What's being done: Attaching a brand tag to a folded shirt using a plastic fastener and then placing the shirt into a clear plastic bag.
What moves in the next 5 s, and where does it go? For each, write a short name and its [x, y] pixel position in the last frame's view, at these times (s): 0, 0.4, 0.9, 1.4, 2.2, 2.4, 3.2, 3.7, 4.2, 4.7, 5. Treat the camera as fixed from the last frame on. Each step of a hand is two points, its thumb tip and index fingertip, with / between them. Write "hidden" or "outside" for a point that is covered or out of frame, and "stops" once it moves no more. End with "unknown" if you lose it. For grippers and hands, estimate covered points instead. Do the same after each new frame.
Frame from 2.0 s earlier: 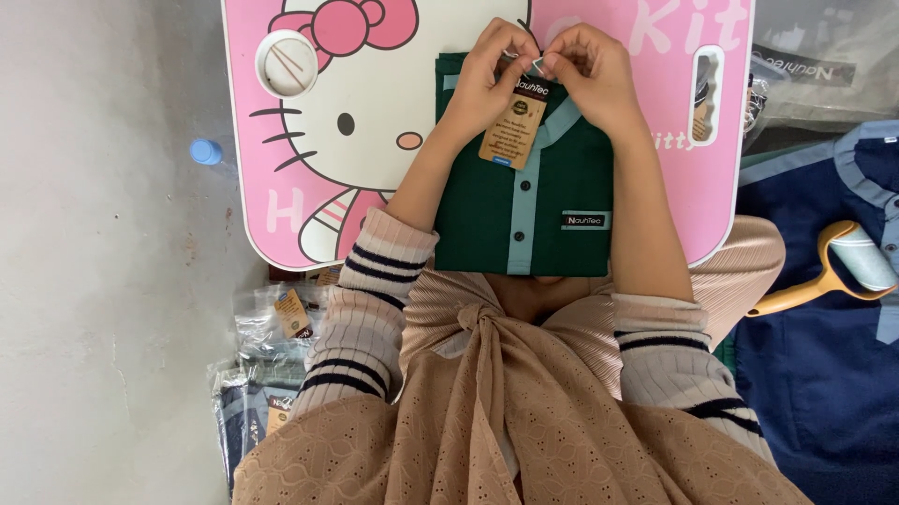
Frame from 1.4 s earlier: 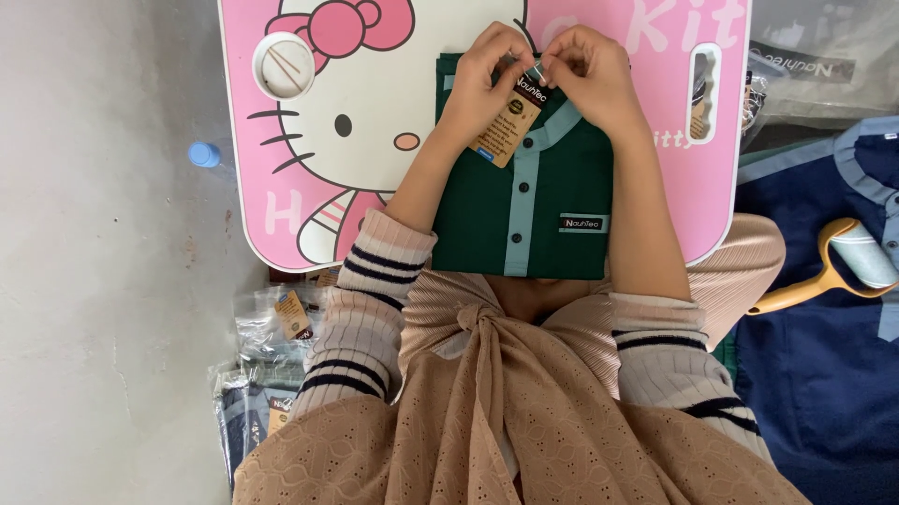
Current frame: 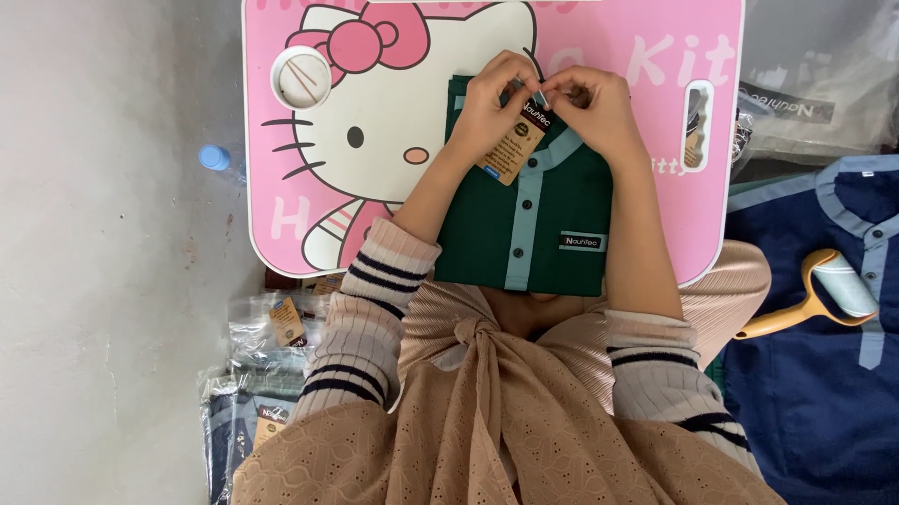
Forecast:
left hand: [531, 91]/[533, 91] [528, 88]/[532, 88] [528, 87]/[531, 87] [527, 85]/[531, 85] [529, 86]/[531, 85] [528, 86]/[531, 83] [530, 80]/[527, 68] [530, 83]/[526, 59] [535, 93]/[518, 56] [542, 100]/[532, 54] [543, 104]/[543, 74]
right hand: [552, 98]/[542, 89] [545, 102]/[541, 92] [536, 106]/[544, 98] [547, 90]/[545, 81] [560, 80]/[560, 95] [564, 75]/[565, 89] [586, 79]/[564, 79] [568, 71]/[572, 62] [563, 77]/[578, 60] [552, 87]/[563, 68] [550, 88]/[562, 72]

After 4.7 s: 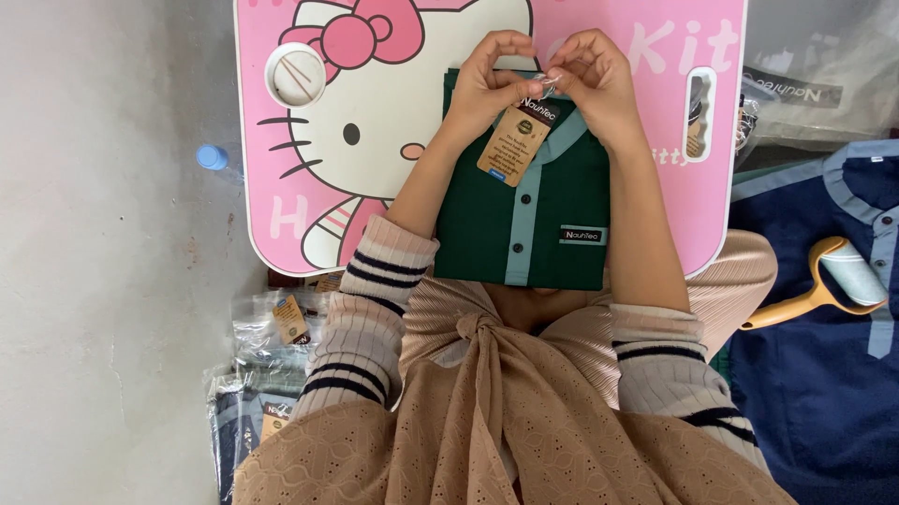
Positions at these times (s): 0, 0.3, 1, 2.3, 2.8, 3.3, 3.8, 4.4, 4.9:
left hand: [539, 88]/[528, 40] [540, 92]/[540, 60] [536, 86]/[535, 68] [531, 72]/[537, 65] [529, 70]/[538, 67] [527, 69]/[539, 69] [532, 98]/[531, 44] [535, 82]/[533, 60] [533, 79]/[537, 63]
right hand: [550, 74]/[561, 54] [547, 75]/[560, 58] [543, 92]/[540, 66] [553, 71]/[550, 68] [549, 72]/[547, 66] [549, 72]/[552, 62] [552, 69]/[552, 62] [547, 86]/[551, 59] [562, 67]/[572, 52]

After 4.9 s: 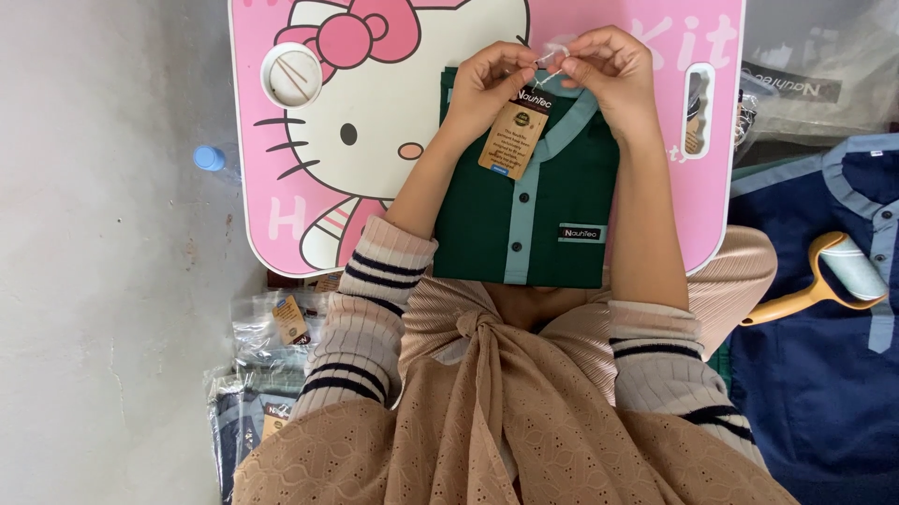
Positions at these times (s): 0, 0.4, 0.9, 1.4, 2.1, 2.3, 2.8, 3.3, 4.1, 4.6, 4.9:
thin white tag fastener: [549, 65] [549, 56] [545, 62] [549, 68] [540, 72] [537, 75] [541, 64] [540, 84] [536, 75] [537, 81] [540, 83]
left hand: [532, 76]/[536, 59] [531, 73]/[533, 56] [522, 72]/[524, 58] [527, 76]/[531, 67] [530, 79]/[534, 70] [532, 77]/[535, 67] [538, 78]/[541, 64] [540, 84]/[544, 79] [529, 75]/[533, 71] [531, 72]/[533, 69] [527, 68]/[531, 62]
right hand: [562, 63]/[572, 47] [557, 69]/[571, 55] [565, 60]/[573, 47] [580, 55]/[572, 51] [545, 78]/[540, 72] [538, 81]/[537, 81] [546, 75]/[541, 75] [539, 84]/[538, 83] [560, 95]/[550, 81] [560, 82]/[556, 79] [573, 82]/[574, 78]

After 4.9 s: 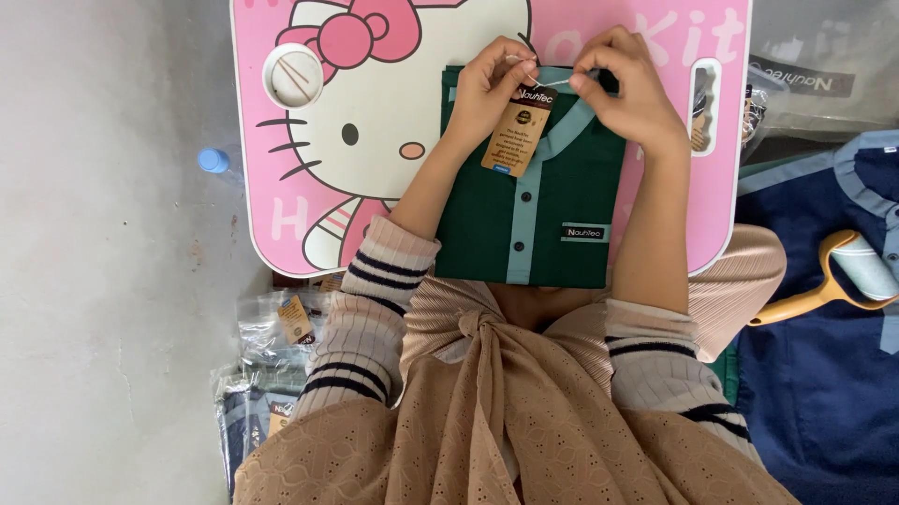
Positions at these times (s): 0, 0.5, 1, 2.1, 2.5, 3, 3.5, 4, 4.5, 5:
thin white tag fastener: [542, 81] [530, 74] [530, 64] [541, 69] [540, 69] [534, 80] [535, 86] [536, 89] [536, 91] [539, 81]
left hand: [529, 66]/[534, 60] [527, 65]/[529, 59] [521, 64]/[525, 53] [531, 69]/[535, 65] [540, 86]/[537, 66] [545, 101]/[546, 64] [545, 96]/[536, 87] [548, 98]/[546, 85] [547, 100]/[537, 93] [542, 85]/[538, 81]
right hand: [576, 80]/[578, 76] [554, 95]/[582, 106] [563, 79]/[547, 70] [561, 62]/[567, 56] [553, 61]/[561, 45] [548, 76]/[558, 45] [545, 80]/[559, 48] [542, 81]/[567, 41] [544, 86]/[556, 62] [552, 97]/[544, 71]

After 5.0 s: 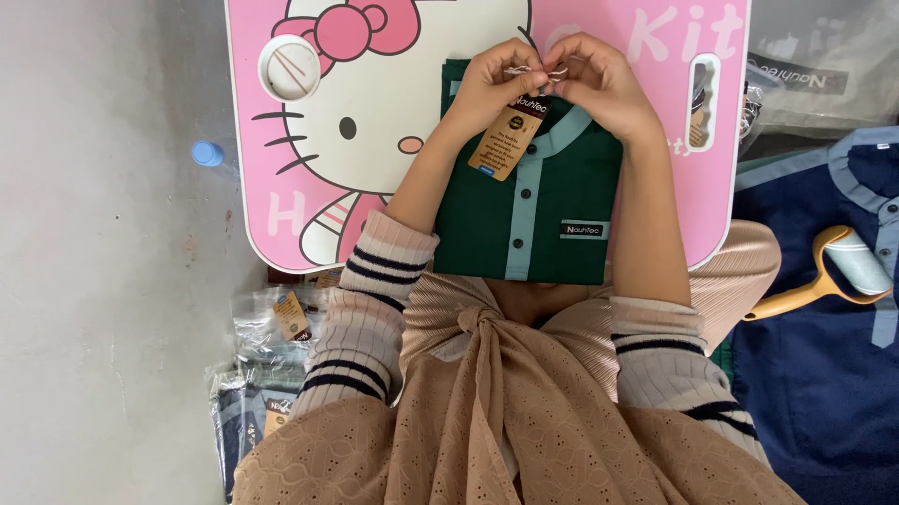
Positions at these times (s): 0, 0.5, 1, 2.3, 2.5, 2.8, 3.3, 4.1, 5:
right hand: [556, 91]/[548, 64] [540, 95]/[540, 75] [545, 83]/[551, 74] [556, 63]/[567, 58] [555, 62]/[566, 55] [549, 86]/[570, 50] [547, 77]/[550, 47] [548, 72]/[553, 59] [549, 71]/[556, 58]

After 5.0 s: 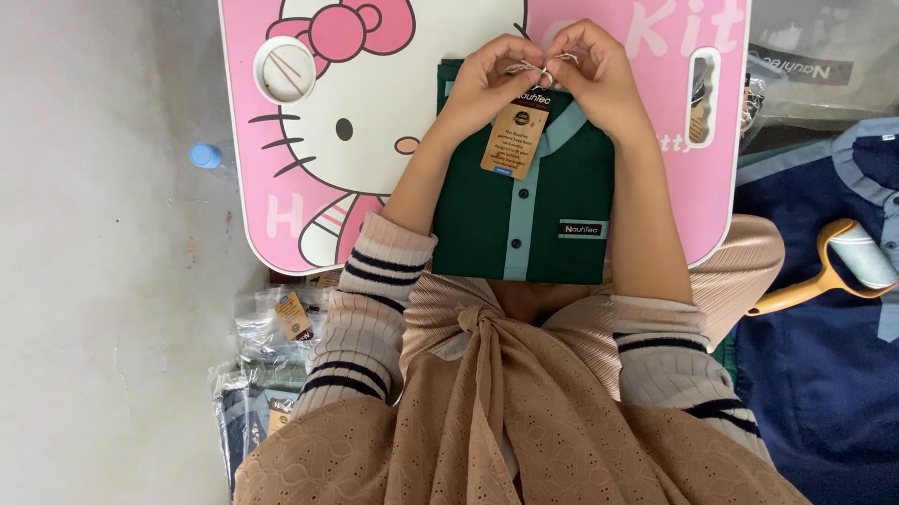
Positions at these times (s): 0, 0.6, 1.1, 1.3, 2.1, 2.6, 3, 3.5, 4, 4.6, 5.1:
left hand: [538, 79]/[542, 60] [533, 72]/[542, 63] [534, 77]/[542, 73] [545, 82]/[542, 81] [540, 77]/[540, 77] [539, 90]/[531, 92] [540, 87]/[530, 89] [541, 89]/[531, 90] [541, 93]/[533, 92] [532, 81]/[520, 81] [533, 74]/[524, 74]
right hand: [546, 66]/[552, 53] [546, 67]/[554, 54] [549, 66]/[555, 52] [549, 66]/[553, 53] [553, 61]/[554, 50] [551, 63]/[554, 50] [554, 62]/[557, 49] [556, 64]/[560, 46] [554, 64]/[558, 46] [546, 86]/[558, 50] [552, 69]/[566, 50]

